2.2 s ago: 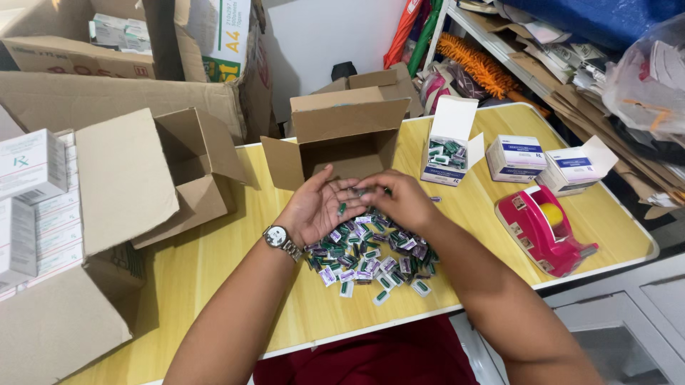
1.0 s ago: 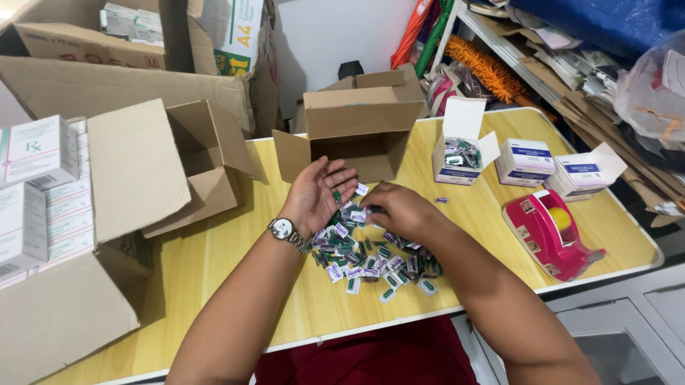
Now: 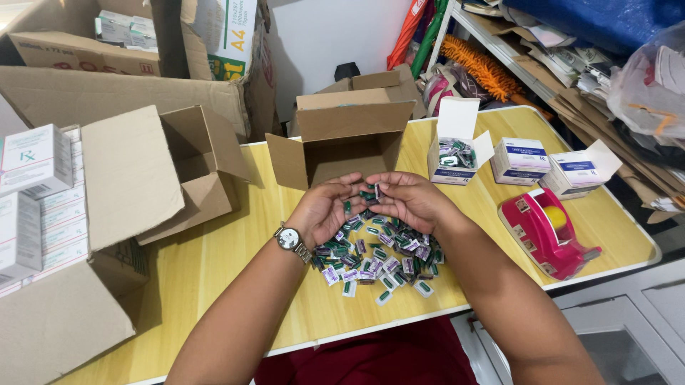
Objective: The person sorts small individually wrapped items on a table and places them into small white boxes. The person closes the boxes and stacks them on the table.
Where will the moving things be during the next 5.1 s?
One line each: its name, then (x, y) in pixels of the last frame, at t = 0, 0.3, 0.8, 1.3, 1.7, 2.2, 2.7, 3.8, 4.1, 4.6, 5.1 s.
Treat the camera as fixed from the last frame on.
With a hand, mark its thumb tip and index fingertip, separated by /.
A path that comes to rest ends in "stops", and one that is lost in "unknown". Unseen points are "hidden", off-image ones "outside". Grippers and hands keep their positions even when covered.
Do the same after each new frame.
handful of wrapped green capsules: (362, 198) (361, 197) (356, 203) (357, 198) (362, 198) (355, 196) (365, 182) hidden hidden hidden hidden
left hand: (348, 185)/(362, 176) (350, 192)/(360, 176) (345, 179)/(364, 187) (345, 181)/(364, 179) (341, 179)/(370, 186) (341, 180)/(360, 183) (367, 178)/(375, 165) (338, 197)/(341, 195) (349, 239)/(345, 205) (350, 197)/(356, 193) (339, 182)/(350, 175)
right hand: (385, 185)/(370, 181) (384, 185)/(370, 181) (366, 199)/(353, 193) (381, 183)/(372, 176) (376, 182)/(369, 176) (378, 181)/(374, 172) (386, 170)/(358, 179) (457, 135)/(449, 125) (380, 247)/(364, 199) (371, 207)/(369, 199) (391, 175)/(374, 176)

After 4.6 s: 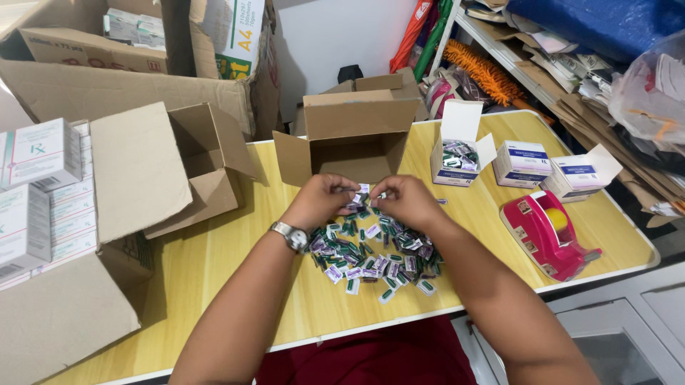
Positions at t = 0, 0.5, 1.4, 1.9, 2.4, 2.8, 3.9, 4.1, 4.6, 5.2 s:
handful of wrapped green capsules: (358, 199) (363, 188) (360, 190) (365, 191) (364, 196) (361, 194) (344, 195) (339, 194) (340, 187) (354, 195)
left hand: (355, 195)/(360, 191) (344, 180)/(355, 173) (354, 186)/(364, 176) (363, 192)/(373, 189) (356, 188)/(368, 179) (351, 182)/(365, 175) (352, 184)/(353, 173) (339, 179)/(349, 173) (318, 161)/(352, 161) (337, 166)/(370, 176)
right hand: (375, 206)/(373, 198) (395, 174)/(378, 175) (365, 191)/(368, 180) (360, 189)/(368, 184) (425, 153)/(423, 154) (457, 132)/(462, 128) (397, 172)/(394, 167) (382, 185)/(380, 177) (371, 206)/(370, 198) (369, 191)/(368, 184)

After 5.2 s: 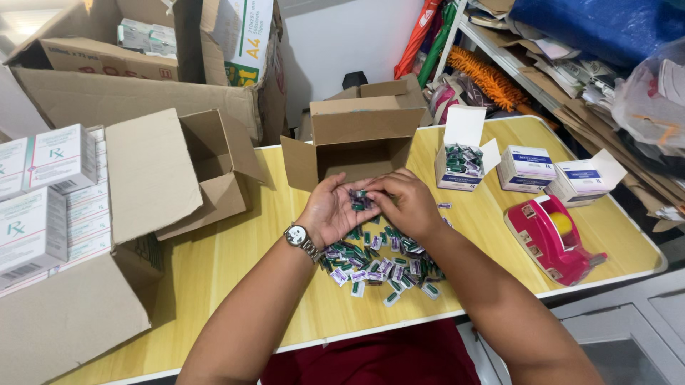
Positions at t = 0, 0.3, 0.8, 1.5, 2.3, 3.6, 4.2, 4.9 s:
small white and blue medicine box: (460, 167) (460, 167) (460, 167) (460, 167) (463, 159) (447, 166) (282, 228) (209, 234)
pile of wrapped green capsules: (381, 258) (381, 258) (381, 258) (376, 238) (371, 226) (367, 248) (335, 250) (335, 250)
handful of wrapped green capsules: (360, 200) (366, 191) (425, 193) hidden hidden hidden hidden hidden
left hand: (343, 173)/(375, 182) (359, 174)/(367, 175) (386, 207)/(369, 151) (439, 298)/(456, 269) (412, 253)/(419, 220) (391, 231)/(391, 202) (326, 250)/(276, 175) (275, 242)/(204, 192)
right hand: (374, 197)/(373, 189) (391, 174)/(367, 188) (427, 163)/(424, 160) (448, 149)/(443, 137) (458, 171)/(471, 127) (450, 176)/(469, 144) (346, 221)/(345, 162) (297, 236)/(296, 227)

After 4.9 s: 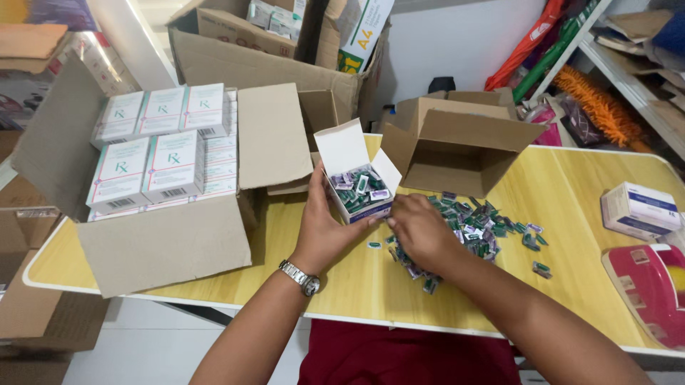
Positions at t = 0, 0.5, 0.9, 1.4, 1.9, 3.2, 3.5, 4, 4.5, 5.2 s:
small white and blue medicine box: (360, 195) (361, 193) (363, 200) (358, 195) (379, 205) (386, 214) (386, 215) (389, 217) (388, 215) (394, 221)
pile of wrapped green capsules: (460, 235) (460, 235) (460, 235) (469, 231) (486, 233) (493, 240) (504, 230) stops
left hand: (375, 220)/(323, 159) (375, 220)/(323, 159) (385, 229)/(339, 162) (373, 220)/(320, 164) (392, 234)/(350, 169) (393, 242)/(358, 179) (391, 245)/(358, 179) (394, 246)/(364, 178) (393, 244)/(361, 178) (395, 257)/(368, 181)
right hand: (390, 220)/(388, 211) (381, 254)/(381, 250) (379, 182)/(378, 172) (363, 266)/(368, 214) (410, 241)/(413, 209) (440, 212)/(441, 171) (426, 209)/(427, 173) (423, 219)/(423, 179) (423, 228)/(433, 170) (412, 243)/(427, 187)

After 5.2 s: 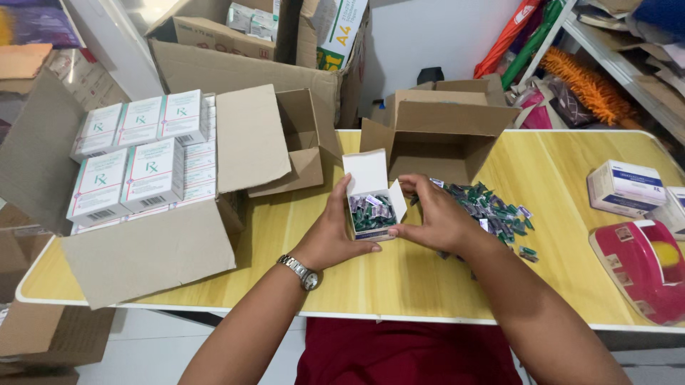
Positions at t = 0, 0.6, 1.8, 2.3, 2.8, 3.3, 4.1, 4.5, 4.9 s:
small white and blue medicine box: (372, 214) (374, 215) (375, 215) (377, 214) (377, 214) (373, 217) (675, 161) (660, 157) (575, 205)
left hand: (376, 249)/(344, 176) (370, 242)/(367, 215) (373, 242)/(360, 190) (366, 231)/(372, 218) (367, 238)/(370, 219) (376, 241)/(372, 228) (371, 224)/(361, 203) (371, 227)/(362, 206) (443, 278)/(457, 269)
right hand: (391, 234)/(403, 178) (382, 212)/(388, 193) (389, 227)/(387, 221) (387, 225)/(390, 220) (394, 235)/(393, 222) (390, 241)/(394, 224) outside (682, 187)/outside (612, 228)/(606, 176)

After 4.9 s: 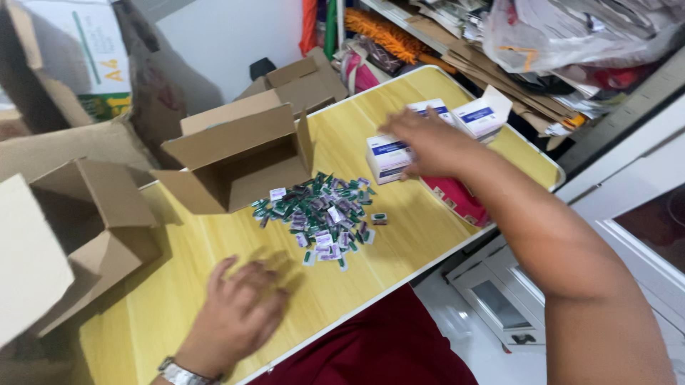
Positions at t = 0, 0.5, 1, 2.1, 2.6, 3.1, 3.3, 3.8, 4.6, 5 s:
left hand: (279, 302)/(280, 291) (471, 248)/(441, 165) (489, 227)/(488, 155) (491, 225)/(479, 156) (489, 226)/(482, 157) (460, 210)/(472, 154) (406, 170)/(403, 132) (378, 171)/(380, 164) (377, 175)/(393, 158) (389, 172)/(389, 161)
right hand: (409, 172)/(385, 130) (513, 168)/(504, 180) (494, 188)/(490, 193) (519, 195)/(518, 191) (507, 203)/(523, 197) (541, 228)/(560, 218) (528, 216)/(550, 194) (404, 162)/(410, 150) (405, 162)/(410, 151) (398, 166)/(410, 154)

